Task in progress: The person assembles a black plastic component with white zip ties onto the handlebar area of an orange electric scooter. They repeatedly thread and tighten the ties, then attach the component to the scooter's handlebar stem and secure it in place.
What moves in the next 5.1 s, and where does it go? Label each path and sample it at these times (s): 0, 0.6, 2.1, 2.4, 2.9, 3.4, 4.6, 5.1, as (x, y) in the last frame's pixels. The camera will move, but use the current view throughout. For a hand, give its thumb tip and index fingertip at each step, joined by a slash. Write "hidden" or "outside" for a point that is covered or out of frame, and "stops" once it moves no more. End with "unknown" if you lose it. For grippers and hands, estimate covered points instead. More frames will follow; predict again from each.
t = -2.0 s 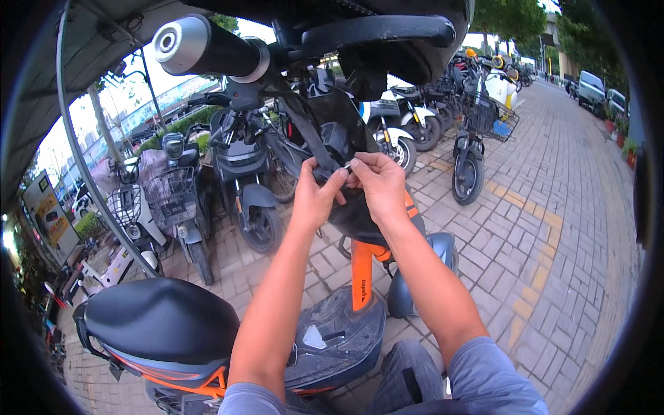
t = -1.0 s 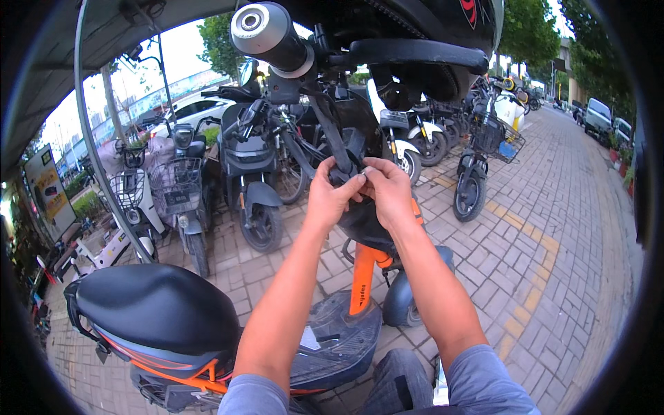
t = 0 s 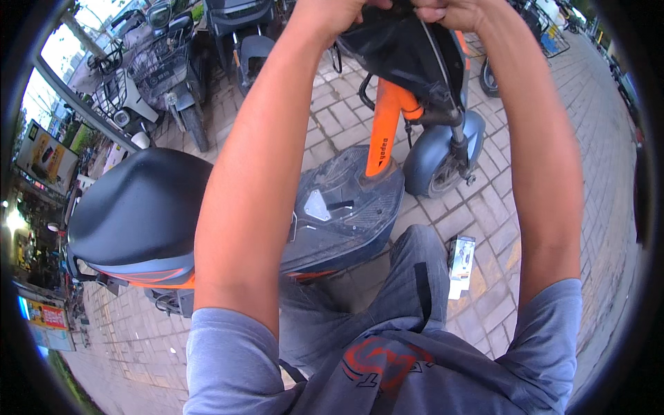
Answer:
black plastic cup holder with wire sides: hidden (278, 211) (278, 211) (281, 212) (283, 218) (276, 207) (282, 217) (273, 189)
black plastic clamp base: (331, 111) (314, 217) (343, 241) (327, 235) (319, 231) stops
black rubber strip: (340, 205) (340, 205) (340, 205) (340, 205) (340, 205) (336, 206) (355, 197) hidden
silver bolt: (310, 227) (310, 227) (310, 227) (310, 227) (310, 227) hidden hidden (310, 185)
left hand: outside (330, 226)/(312, 204) (350, 264)/(341, 242) (284, 204)/(272, 189) (293, 205)/(285, 188) (316, 240)/(320, 220) (288, 215)/(272, 197) (271, 195)/(269, 177)
right hand: outside (348, 229)/(358, 224) (350, 258)/(350, 250) (330, 253)/(334, 237) (331, 243)/(334, 236) (342, 206)/(344, 198) (310, 230)/(312, 228) (317, 178)/(311, 182)

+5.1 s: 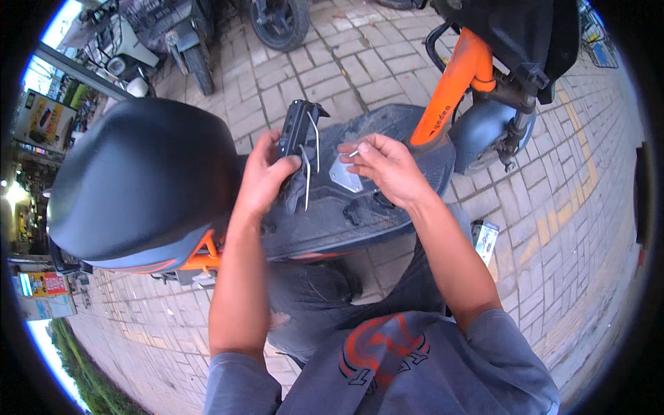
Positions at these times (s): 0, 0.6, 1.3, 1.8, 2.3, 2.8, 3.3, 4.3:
black plastic cup holder with wire sides: (297, 150) (303, 161) (325, 160) (397, 165) (408, 168) (400, 166) (407, 167) (340, 175)
silver bolt: (353, 154) (356, 139) (335, 123) (392, 155) (404, 161) (395, 160) (399, 164) (326, 139)
left hand: (295, 160)/(292, 134) (252, 168)/(323, 131) (294, 155)/(322, 117) (392, 200)/(370, 151) (396, 200)/(387, 162) (389, 199)/(384, 161) (394, 200)/(391, 161) (287, 137)/(330, 127)
right hand: (360, 143)/(351, 147) (365, 148)/(359, 128) (346, 144)/(346, 127) (399, 165)/(398, 145) (408, 165)/(405, 150) (416, 189)/(403, 162) (422, 189)/(400, 153) (395, 180)/(386, 141)

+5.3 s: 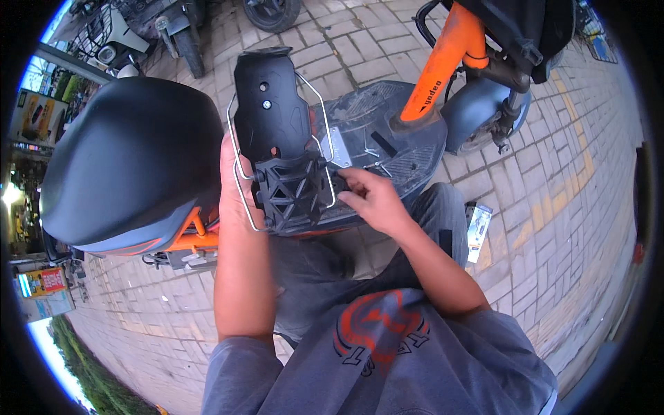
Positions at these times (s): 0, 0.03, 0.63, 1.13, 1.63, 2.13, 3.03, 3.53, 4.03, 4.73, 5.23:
black plastic cup holder with wire sides: (278, 140) (280, 141) (330, 158) (345, 185) (366, 188) (367, 153) (371, 128) (385, 131) (389, 134) (414, 143) (410, 155)
black plastic clamp base: (338, 183) (340, 179) (381, 150) (348, 136) (357, 143) (339, 110) (348, 115) (353, 119) (355, 114) (384, 134) (391, 148)
left hand: (242, 112)/(284, 98) (246, 112)/(284, 99) (321, 148)/(312, 142) (342, 159)/(337, 163) (355, 161)/(356, 160) (344, 131)/(347, 129) (333, 121)/(344, 120) (353, 126)/(347, 111) (358, 123)/(355, 115) (404, 163)/(368, 131) (410, 175)/(378, 154)
right hand: (342, 199)/(341, 175) (347, 197)/(346, 172) (387, 171)/(389, 142) (364, 140)/(354, 128) (366, 135)/(357, 129) (412, 142)/(407, 129) (360, 158)/(366, 121) (380, 148)/(385, 116) (386, 151)/(390, 118) (436, 151)/(402, 127) (444, 159)/(392, 135)

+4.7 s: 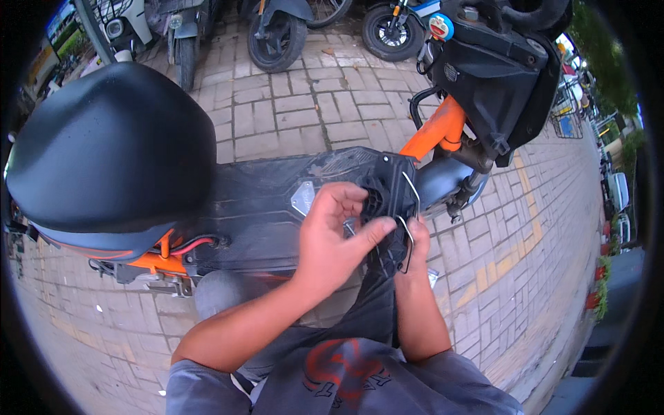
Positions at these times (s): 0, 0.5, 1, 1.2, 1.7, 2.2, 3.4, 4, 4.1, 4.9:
black plastic cup holder with wire sides: (393, 210) (387, 219) (353, 211) (352, 209) (300, 161) (290, 172) (302, 180) (335, 202) (336, 203) (348, 230)
black plastic clamp base: (373, 199) (378, 212) (332, 193) (326, 197) (262, 161) (275, 162) (283, 163) (324, 185) (325, 185) (353, 208)
left hand: (385, 225)/(360, 195) (390, 236)/(367, 215) (338, 194)/(345, 184) (329, 192)/(341, 178) (264, 161)/(275, 123) (279, 155)/(270, 139) (286, 159)/(286, 150) (319, 178)/(315, 167) (322, 179)/(319, 168) (354, 198)/(347, 190)
right hand: (410, 219)/(381, 194) (413, 225)/(370, 200) (366, 210)/(345, 196) (366, 203)/(340, 191) (326, 154)/(314, 154) (354, 235)/(360, 222) (347, 242)/(345, 240) (356, 229)/(355, 225) (367, 217)/(368, 211) (367, 209)/(365, 200)

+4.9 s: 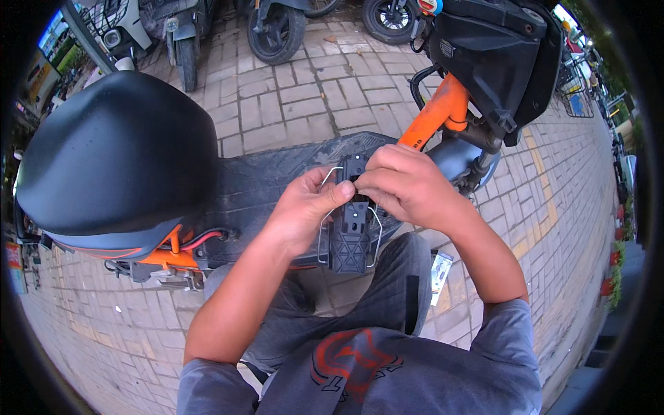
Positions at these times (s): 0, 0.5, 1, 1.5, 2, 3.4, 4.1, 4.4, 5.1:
black plastic cup holder with wire sides: (351, 216) (354, 219) (357, 210) (337, 208) (271, 188) (247, 242) (250, 247) (249, 247) (344, 224)
black plastic clamp base: (355, 194) (359, 195) (361, 191) (311, 181) (226, 168) hidden hidden hidden (312, 204)
silver hex key: hidden hidden hidden hidden (343, 192) (288, 215) (291, 243) (285, 244) hidden
left hand: (354, 183)/(349, 175) (356, 182)/(352, 177) (355, 186)/(349, 164) (310, 175)/(319, 155) (221, 161)/(254, 146) (221, 167)/(257, 166) (194, 190)/(260, 170) (187, 200)/(268, 171) (309, 197)/(332, 164)
right hand: (369, 194)/(365, 184) (389, 208)/(375, 190) (397, 210)/(378, 186) (372, 187)/(370, 180) (352, 187)/(348, 186) (310, 223)/(305, 210) (288, 247)/(298, 227) (283, 247)/(295, 225) (369, 187)/(358, 181)

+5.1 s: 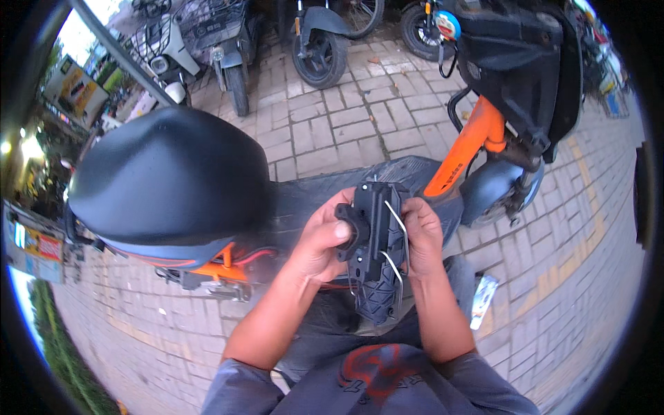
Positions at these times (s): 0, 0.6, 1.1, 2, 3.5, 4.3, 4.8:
black plastic cup holder with wire sides: (378, 249) (381, 244) (383, 246) (372, 238) (372, 236) (379, 238) (369, 234)
black plastic clamp base: (350, 230) (366, 227) (363, 226) (344, 212) (346, 202) (354, 204) (343, 196)
left hand: (344, 225)/(370, 193) (366, 225)/(371, 189) (362, 224)/(373, 193) (344, 207)/(363, 198) (344, 197)/(367, 195) (350, 199)/(371, 195) (338, 190)/(372, 193)
right hand: (405, 214)/(397, 208) (397, 206)/(391, 210) (398, 204)/(380, 209) (391, 204)/(373, 208) (393, 218)/(379, 221) (397, 209)/(385, 212) (396, 216)/(384, 215)

